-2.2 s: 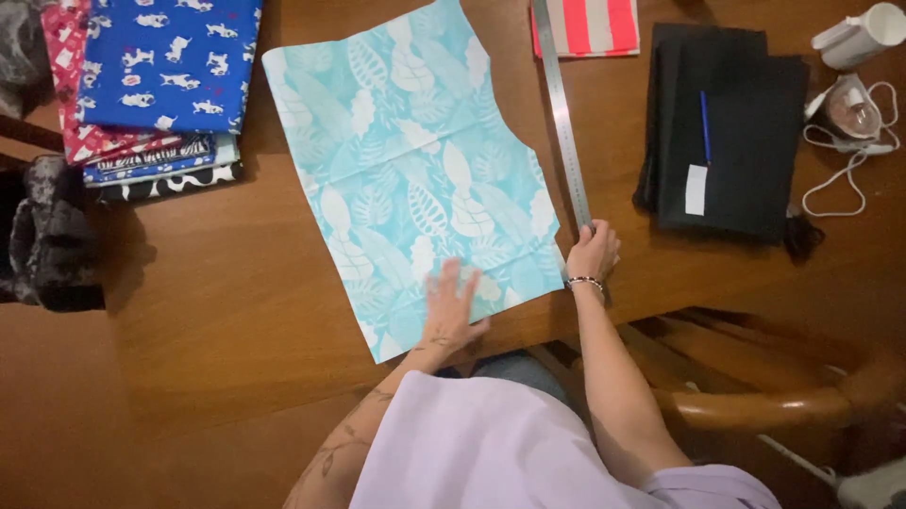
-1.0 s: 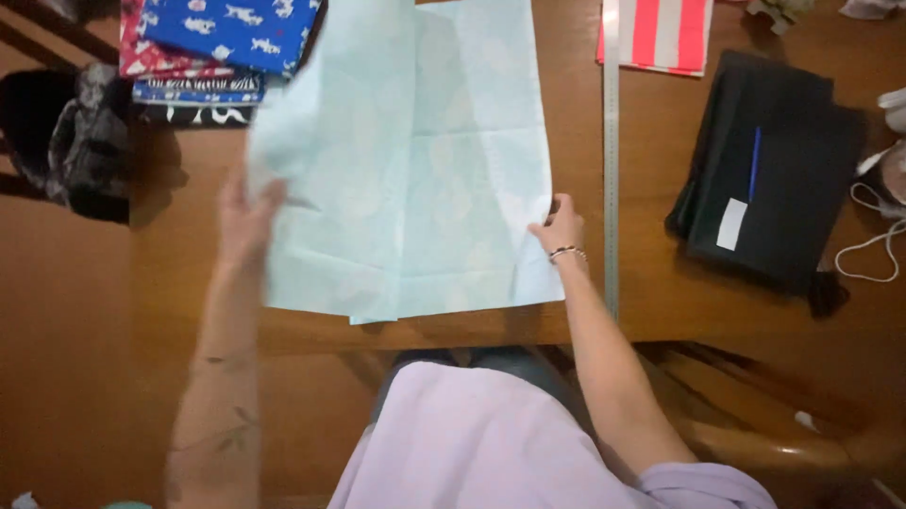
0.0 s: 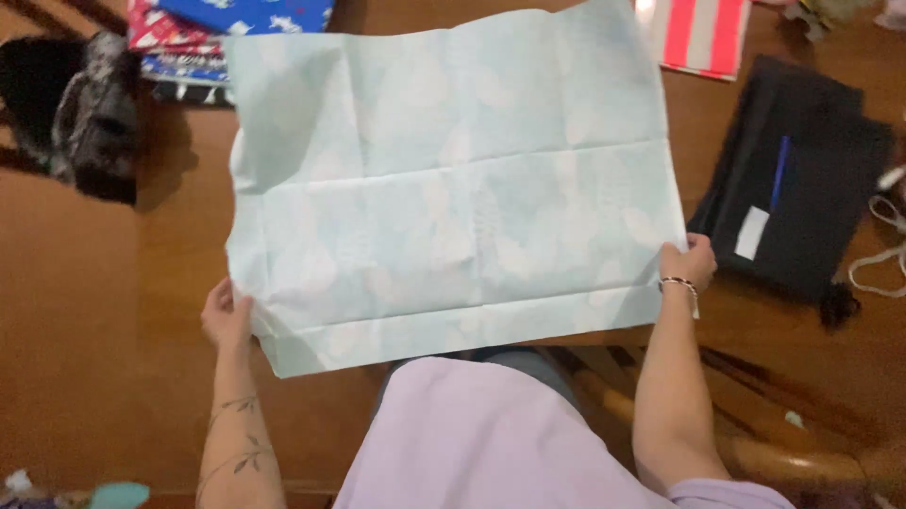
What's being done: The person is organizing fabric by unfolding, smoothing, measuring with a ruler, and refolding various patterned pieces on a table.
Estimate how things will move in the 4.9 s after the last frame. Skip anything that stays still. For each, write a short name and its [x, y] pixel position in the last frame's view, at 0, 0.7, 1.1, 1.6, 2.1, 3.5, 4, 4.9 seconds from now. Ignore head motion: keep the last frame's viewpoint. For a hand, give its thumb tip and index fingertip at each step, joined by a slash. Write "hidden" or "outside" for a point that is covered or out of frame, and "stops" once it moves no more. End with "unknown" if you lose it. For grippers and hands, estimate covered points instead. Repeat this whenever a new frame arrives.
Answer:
turquoise leaf-print fabric: [453, 184] [445, 183] [447, 187] [442, 184] [439, 185] [440, 172] [454, 174] [449, 154]
small white paper slip: [752, 233] [755, 218] [689, 170] [613, 234] [542, 254] [759, 202] [765, 228] [755, 238]
left hand: [246, 299]/[229, 282] [358, 263]/[326, 236] [343, 238]/[320, 229] [233, 180]/[216, 186] [260, 113]/[249, 101] [446, 317]/[462, 289] [365, 316]/[334, 302] [243, 297]/[247, 294]
right hand: [675, 246]/[686, 237] [733, 235]/[737, 237] [709, 199]/[710, 182] [668, 259]/[646, 229] [602, 285]/[592, 248] [747, 234]/[744, 214] [746, 243]/[781, 236] [661, 267]/[663, 281]

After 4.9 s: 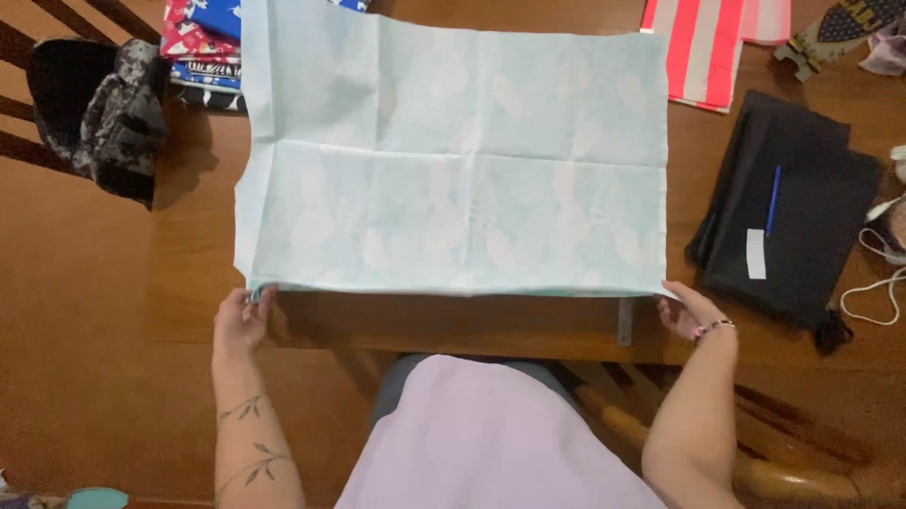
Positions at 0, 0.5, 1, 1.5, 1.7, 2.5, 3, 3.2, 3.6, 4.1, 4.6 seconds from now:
turquoise leaf-print fabric: [460, 163] [461, 168] [466, 164] [463, 171] [480, 170] [509, 174] [475, 168] stops
left hand: [253, 289]/[257, 287] [271, 281]/[243, 269] [281, 265]/[278, 266] [320, 299]/[322, 294] [376, 316]/[375, 310] [367, 326]/[370, 319] [353, 314]/[356, 311] [368, 326]/[373, 323] [304, 324]/[298, 316] [283, 331]/[292, 311] [291, 284]/[278, 282]
right hand: [661, 283]/[663, 297] [673, 279]/[692, 291] [706, 289]/[701, 295] [634, 285]/[667, 266] [471, 180]/[480, 164] [370, 85]/[388, 60] [285, 174]/[320, 155] [305, 156]/[313, 150] [281, 148]/[288, 120] [476, 260]/[471, 252] [493, 303]/[501, 273]

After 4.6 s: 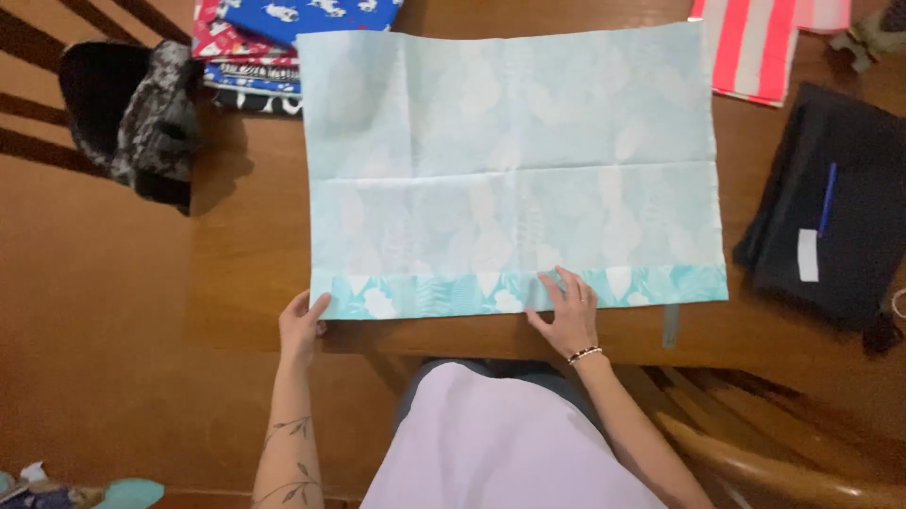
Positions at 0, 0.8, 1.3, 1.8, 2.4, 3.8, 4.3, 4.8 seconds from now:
turquoise leaf-print fabric: [512, 173] [519, 213] [509, 225] [510, 212] [523, 212] [552, 248] [560, 248] [534, 253]
left hand: [330, 293]/[314, 291] [312, 346]/[324, 323] [308, 195]/[305, 200] [318, 176]/[307, 171] [440, 224]/[409, 202] [534, 268]/[529, 252] [466, 244]/[445, 234] [493, 235]/[484, 246]
right hand: [531, 308]/[540, 278] [632, 305]/[623, 295] [617, 167]/[611, 166] [587, 160]/[589, 138] [533, 249]/[566, 223] [597, 185]/[601, 169] [610, 254]/[639, 249] [594, 235]/[599, 229]

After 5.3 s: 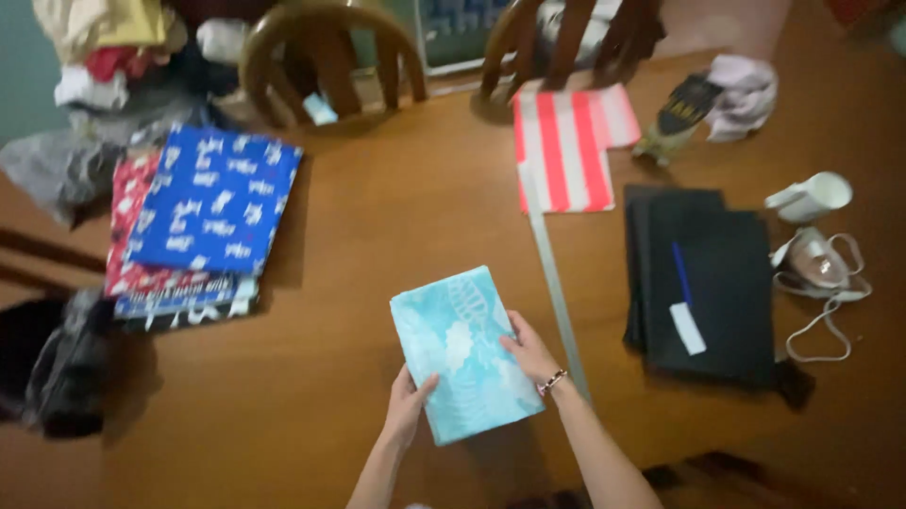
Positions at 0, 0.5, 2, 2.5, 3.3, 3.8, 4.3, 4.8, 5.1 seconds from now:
turquoise leaf-print fabric: [464, 353] [565, 142] [567, 149] stops
blue dalmatian-print fabric: [215, 199] [215, 199] [232, 215] [412, 377] [408, 382] [405, 332] [341, 219] stops
zebra-print fabric: [177, 296] [177, 296] [177, 296] [177, 296] [177, 296] [177, 296] [177, 296] [205, 215] [197, 209]
blue paw-print fabric: [173, 307] [173, 307] [173, 307] [173, 307] [173, 307] [173, 307] [173, 307] [173, 307] [229, 192]
red cat-print fabric: [127, 226] [127, 226] [127, 226] [127, 226] [127, 226] [127, 226] [127, 226] [89, 223] [59, 217]
teal bone-print fabric: hidden hidden hidden [244, 198] [244, 198] [244, 198] [244, 198] [145, 196] [133, 187]
left hand: [437, 372]/[433, 356] [443, 376]/[435, 360] [258, 284]/[266, 271] [363, 460]/[363, 443] [400, 474]/[406, 446] [251, 344]/[256, 336] [241, 267]/[202, 232] [144, 234]/[153, 247] [129, 235]/[133, 238]
right hand: [501, 336]/[498, 317] [608, 138]/[625, 115] [524, 378]/[517, 373] [484, 374]/[489, 368] [409, 368]/[429, 370] [425, 355]/[447, 341] [306, 279]/[315, 292] [228, 266]/[254, 264] [215, 257]/[236, 240]

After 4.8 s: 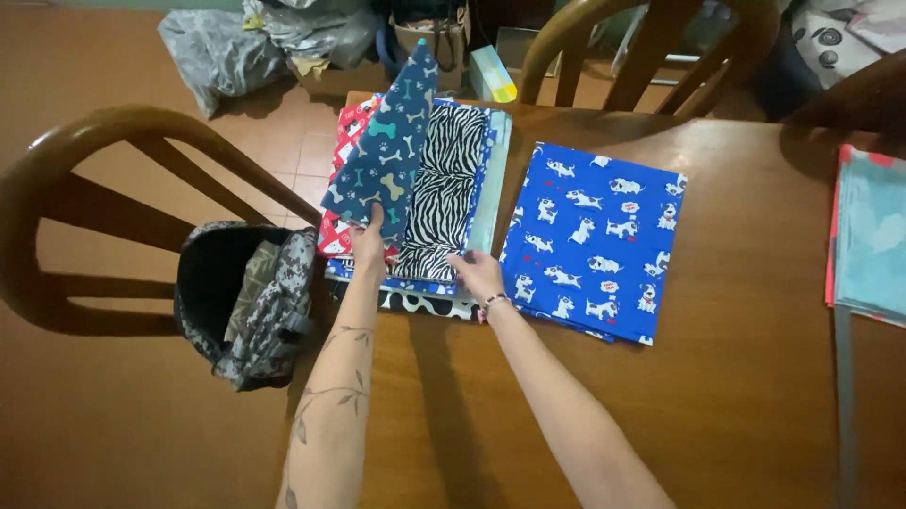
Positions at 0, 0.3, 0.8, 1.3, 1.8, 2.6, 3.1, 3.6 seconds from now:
blue dalmatian-print fabric: [592, 243] [592, 243] [592, 243] [498, 280] [640, 118] [341, 212] [341, 212] hidden
zebra-print fabric: [442, 191] [440, 183] [599, 242] [595, 236] [525, 155] [417, 180] [559, 346] [659, 412]
blue paw-print fabric: [477, 191] [481, 174] [588, 338] [574, 333] [516, 287] [468, 204] stops
red cat-print fabric: [344, 177] [343, 175] [405, 184] stops
teal bone-print fabric: [385, 148] [381, 136] [500, 182] stops
left hand: [383, 200]/[373, 210] [373, 199]/[367, 198] [478, 300]/[462, 232] [481, 321]/[467, 267] [476, 321]/[457, 278] [470, 310]/[453, 285] [495, 405]/[502, 402] [528, 451]/[529, 443]
right hand: [444, 256]/[461, 255] [436, 242]/[455, 225] [632, 312]/[650, 290] [608, 282]/[644, 273] [576, 168]/[586, 147] [464, 239]/[473, 249] [579, 434]/[607, 409] [773, 469]/[764, 469]

